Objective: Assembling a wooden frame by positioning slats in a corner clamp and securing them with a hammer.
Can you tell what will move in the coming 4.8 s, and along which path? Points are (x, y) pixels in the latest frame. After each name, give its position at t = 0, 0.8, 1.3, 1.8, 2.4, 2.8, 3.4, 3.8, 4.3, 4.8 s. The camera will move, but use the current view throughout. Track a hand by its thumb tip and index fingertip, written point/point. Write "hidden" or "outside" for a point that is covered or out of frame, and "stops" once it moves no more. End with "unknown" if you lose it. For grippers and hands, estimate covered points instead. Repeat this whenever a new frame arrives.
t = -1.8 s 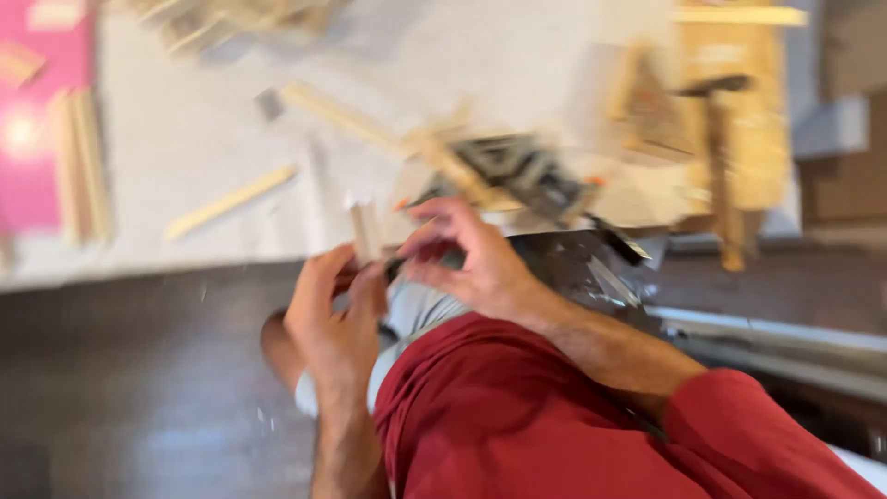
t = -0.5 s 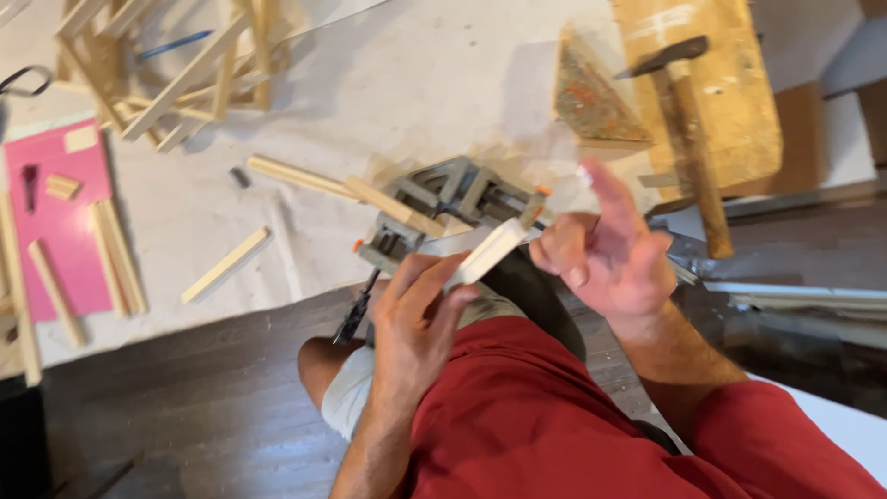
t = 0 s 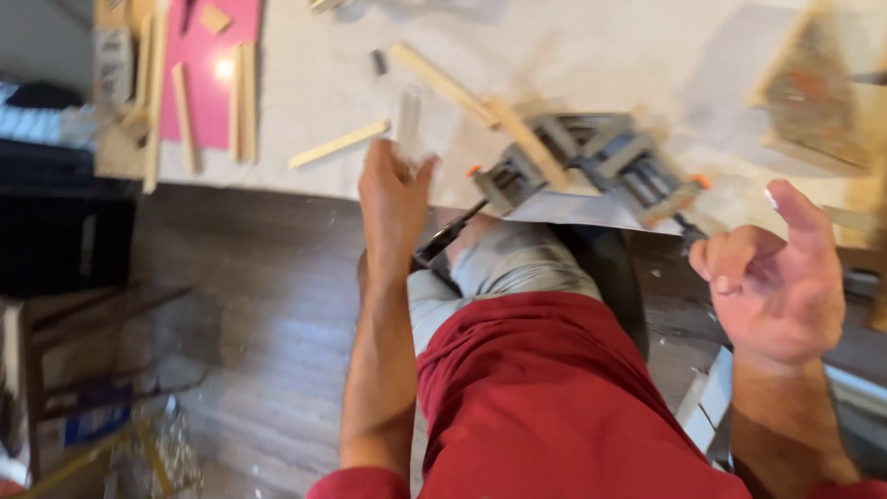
mitered wooden slat: (406, 136) (415, 173) (514, 237) (517, 192) (562, 224) (552, 203) (599, 279) (586, 295) (542, 255) (524, 255)
mitered wooden slat: (340, 144) (450, 135) (568, 216) (598, 241) (626, 245) outside (651, 260) (601, 257) (591, 241) (558, 238)
left hand: (432, 159)/(403, 170) (433, 175)/(433, 164) (535, 241)/(537, 229) (511, 219)/(529, 211) (567, 224)/(585, 218) (556, 202)/(572, 201) (623, 269)/(643, 261) (613, 273)/(625, 283) (562, 242)/(577, 239) (548, 234)/(552, 231)
right hand: (814, 284)/(781, 189) (638, 234)/(623, 153) (576, 233)/(629, 130) (635, 226)/(698, 148) (658, 210)/(718, 143) outside (622, 185)/(644, 105) (562, 198)/(555, 137) (670, 330)/(656, 206) (629, 336)/(625, 250)

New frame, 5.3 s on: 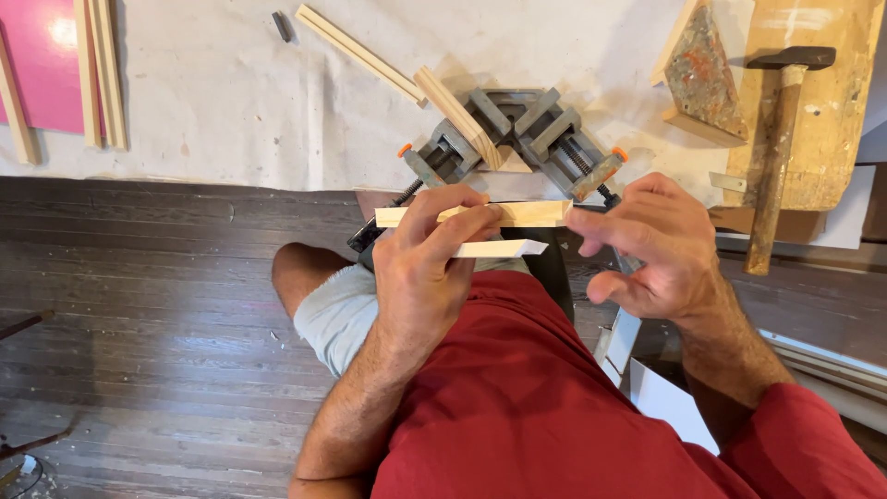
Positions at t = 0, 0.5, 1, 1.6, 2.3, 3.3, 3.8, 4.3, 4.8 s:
mitered wooden slat: (478, 249) (483, 253) (480, 250) (482, 253) (481, 247) (457, 185) (408, 168) (371, 175) (406, 197)
mitered wooden slat: (475, 216) (480, 218) (480, 214) (489, 216) (494, 211) (820, 31) hidden hidden hidden
left hand: (483, 214)/(495, 216) (486, 220)/(499, 219) (457, 239)/(497, 217) (452, 250)/(501, 220) (460, 239)/(501, 213) (442, 206)/(448, 191) (416, 192)/(408, 174) (354, 161)/(384, 154) (403, 181)/(412, 193)
right hand: (585, 301)/(566, 211) (589, 292)/(570, 199) (594, 310)/(572, 224) (575, 293)/(562, 209) (590, 271)/(569, 219) (876, 41)/outside unknown

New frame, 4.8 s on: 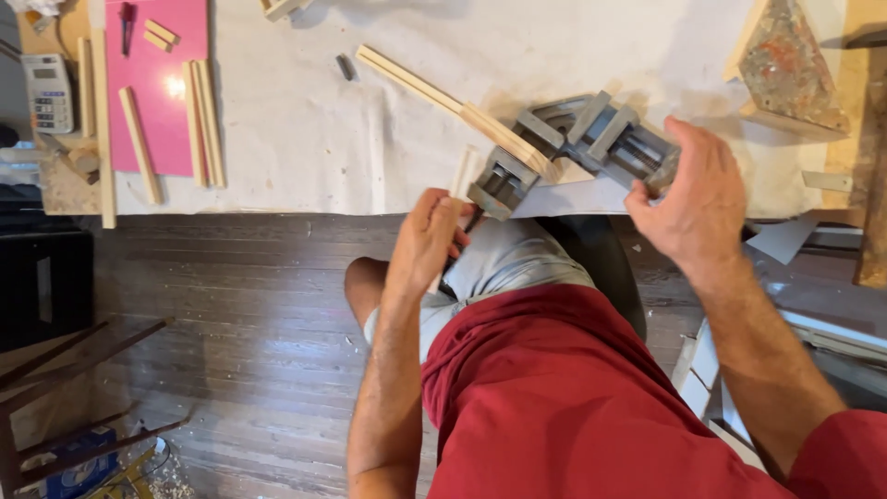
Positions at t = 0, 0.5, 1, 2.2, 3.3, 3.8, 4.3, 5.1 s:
mitered wooden slat: (455, 215) (485, 222) (534, 217) (453, 85) hidden hidden hidden hidden
gray metal corner clamp: (571, 139) (578, 129) (613, 129) (606, 125) (606, 135) stops
short grained wooden slat: (510, 143) (525, 157) (567, 160) (559, 149) hidden hidden hidden (551, 168)
paint-stained triangular wooden block: (786, 67) (786, 67) (814, 51) (822, 55) (816, 73) stops
left hand: (450, 200)/(461, 210) (478, 229)/(490, 237) (522, 229)/(531, 235) (442, 112)/(448, 97) unknown
right hand: (633, 181)/(672, 121) (635, 153)/(648, 75) (683, 158)/(702, 69) (710, 144)/(741, 110) (735, 147)/(753, 129) (742, 158)/(757, 138) (736, 154)/(754, 132) (713, 149)/(733, 129)

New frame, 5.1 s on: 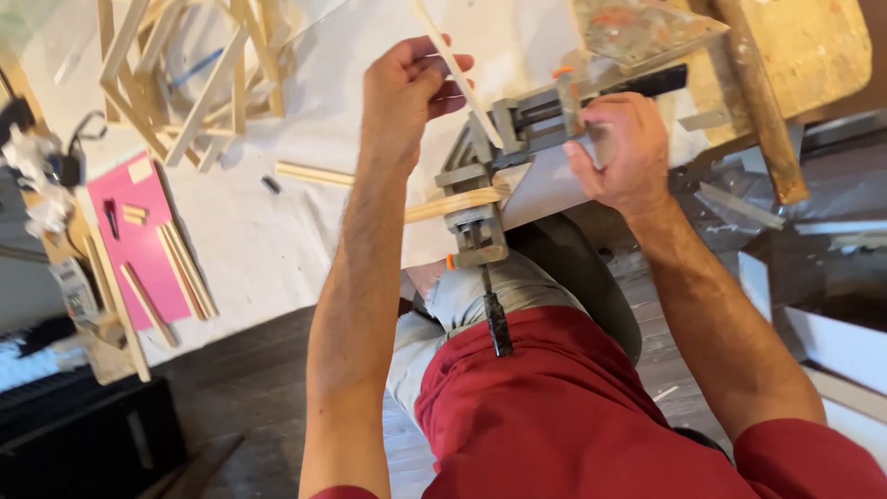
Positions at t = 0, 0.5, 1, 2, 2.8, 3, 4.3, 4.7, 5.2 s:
mitered wooden slat: (457, 72) (492, 83) (487, 93) stops
short grained wooden slat: (452, 204) (452, 204) (452, 204) (452, 204) (420, 218) (418, 217) (400, 217) (395, 211) (393, 220)
small flat metal blade: (705, 119) (705, 119) (705, 119) (703, 128) (501, 176) (503, 201) (494, 193) (484, 174) (485, 177)
left hand: (440, 65)/(451, 43) (489, 97)/(495, 82) (425, 216)/(419, 185) (383, 275)/(370, 253) (470, 231)/(457, 201) (471, 229)/(457, 200) (469, 230)/(457, 203) (468, 226)/(457, 198) (476, 233)/(466, 206)
right hand: (569, 141)/(584, 115) (570, 136)/(586, 112) (570, 133)/(588, 111) (708, 141)/(714, 117) (515, 177)/(516, 178) (515, 192)/(517, 196) (511, 189)/(514, 195) (505, 180)/(510, 189) (508, 183)/(506, 190)

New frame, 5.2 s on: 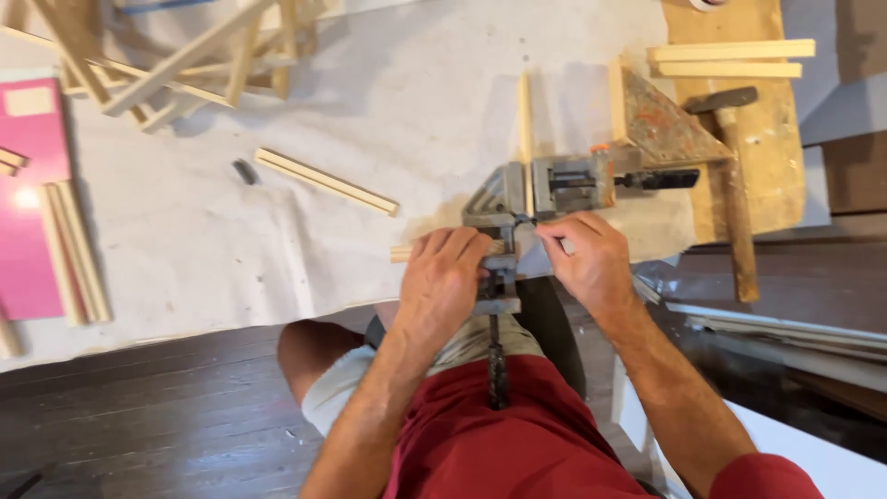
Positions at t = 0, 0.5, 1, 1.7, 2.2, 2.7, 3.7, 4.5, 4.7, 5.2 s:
small flat metal blade: (532, 225) (538, 228) (522, 253) (580, 225) (652, 220) (663, 218) stops
small dark strip of V-nails: (245, 172) (245, 172) (245, 172) (245, 172) (240, 176) (486, 322) (503, 311) (507, 311) (508, 313) (509, 304)
left hand: (490, 274)/(489, 245) (485, 276)/(486, 246) (483, 277)/(487, 244) (450, 244)/(455, 220) (235, 190)/(236, 185) (476, 330)/(481, 323) (501, 317)/(506, 305) (511, 318)/(511, 307) (512, 315)/(514, 309) (491, 300)/(489, 300)
right hand: (538, 233)/(536, 239) (544, 228)/(544, 240) (531, 249)/(532, 255) (587, 242)/(577, 217) (661, 224)/(659, 211) (570, 296)/(546, 294) (509, 306)/(502, 312) (513, 311)/(506, 304) stops

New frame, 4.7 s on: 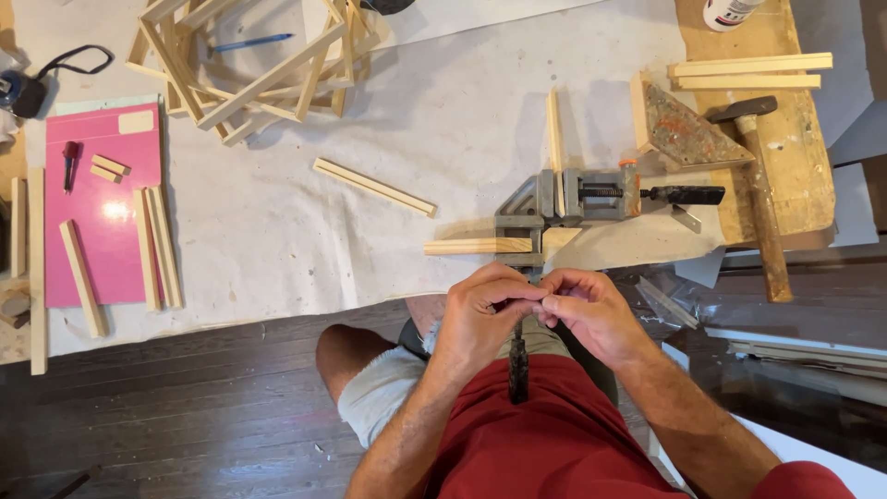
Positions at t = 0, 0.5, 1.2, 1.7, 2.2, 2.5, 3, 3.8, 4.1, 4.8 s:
small dark strip of V-nails: (539, 302) (540, 296) (543, 301) (540, 298) (542, 305) (546, 306) (541, 302) (550, 302) (523, 243) (458, 99)
left hand: (543, 298)/(545, 290) (523, 286)/(521, 286) (545, 302)/(544, 290) (540, 302)/(543, 288) (548, 309)/(546, 295) (553, 309)/(548, 298) (547, 304)/(552, 286) (355, 231)/(348, 243) (299, 236)/(296, 237) (311, 240)/(304, 243)
right hand: (544, 303)/(540, 298) (548, 299)/(542, 295) (548, 304)/(545, 299) (549, 302)/(547, 300) (545, 309)/(544, 305) (548, 308)/(544, 301) (549, 304)/(544, 300) (558, 305)/(547, 303) (560, 261)/(550, 255) (608, 236)/(617, 264)

